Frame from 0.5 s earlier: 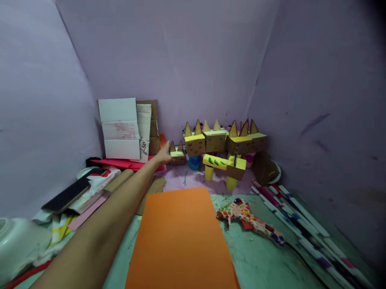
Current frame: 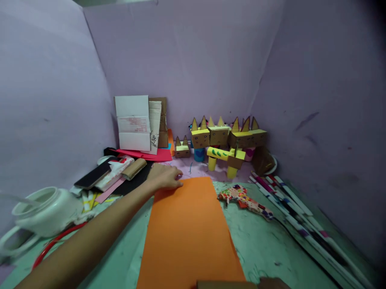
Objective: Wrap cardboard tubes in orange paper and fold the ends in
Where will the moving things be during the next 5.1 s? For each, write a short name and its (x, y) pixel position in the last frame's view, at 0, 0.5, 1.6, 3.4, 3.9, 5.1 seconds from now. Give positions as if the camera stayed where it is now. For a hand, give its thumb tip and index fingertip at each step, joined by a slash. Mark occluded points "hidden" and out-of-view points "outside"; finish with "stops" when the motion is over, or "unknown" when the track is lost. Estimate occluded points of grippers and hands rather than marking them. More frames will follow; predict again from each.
orange paper sheet: (187, 231) (180, 211) (169, 208) (177, 202) stops
left hand: (182, 179)/(180, 174) (179, 163)/(176, 160) (186, 255)/(184, 232) (184, 254)/(192, 233) (185, 245)/(193, 223) (176, 254)/(177, 265)

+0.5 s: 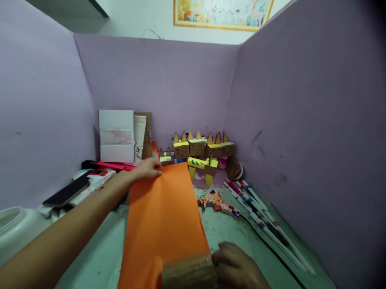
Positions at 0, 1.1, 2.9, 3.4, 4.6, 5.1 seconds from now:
orange paper sheet: (163, 221) (152, 218) (158, 211) (157, 211) (160, 212) (155, 214)
left hand: (163, 173)/(160, 171) (166, 260)/(166, 237) (166, 261)/(173, 239) (166, 250)/(174, 229) (158, 261)/(158, 272) (155, 264)/(156, 278)

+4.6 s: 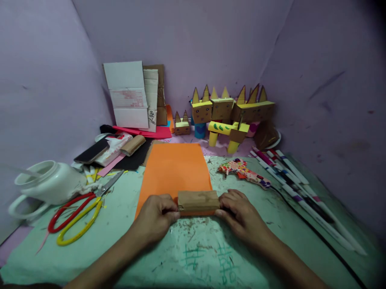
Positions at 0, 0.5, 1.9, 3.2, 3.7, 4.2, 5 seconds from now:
brown cardboard tube: (198, 202) (198, 207) (198, 210) (199, 211) (203, 210) (206, 209) (212, 207)
brown cardboard tube: (133, 144) (133, 144) (132, 145) (154, 220) (151, 223) (153, 225) (144, 226)
left hand: (176, 216)/(177, 224) (173, 218)/(175, 228) (132, 146)/(127, 140) (145, 231)/(147, 217) (128, 219)/(139, 200) (144, 242)/(143, 207) (140, 244)/(141, 208)
right hand: (216, 208)/(220, 217) (219, 212)/(217, 217) (218, 215)/(212, 214) (218, 215)/(215, 218) (219, 218)/(215, 218) (221, 223)/(217, 217) (225, 222)/(221, 215)

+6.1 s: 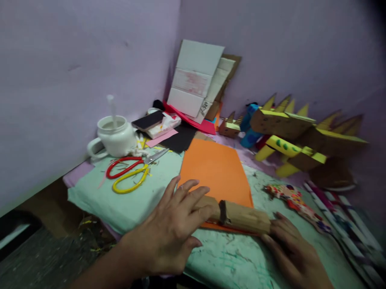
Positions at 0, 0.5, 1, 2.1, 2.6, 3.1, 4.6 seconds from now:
colorful patterned glue gun: (293, 201) (293, 201) (293, 201) (293, 201) (289, 195) (347, 228) hidden
left hand: (188, 237)/(215, 213) (223, 225)/(240, 199) (228, 217)/(238, 202) (225, 216)/(233, 202) (223, 214)/(233, 202) (224, 220)/(236, 207) (221, 221)/(238, 207)
right hand: (265, 236)/(259, 230) (267, 232)/(264, 234) (266, 230)/(267, 236) (278, 233)/(277, 227) (299, 209)/(299, 209) (334, 247)/(319, 237) unknown

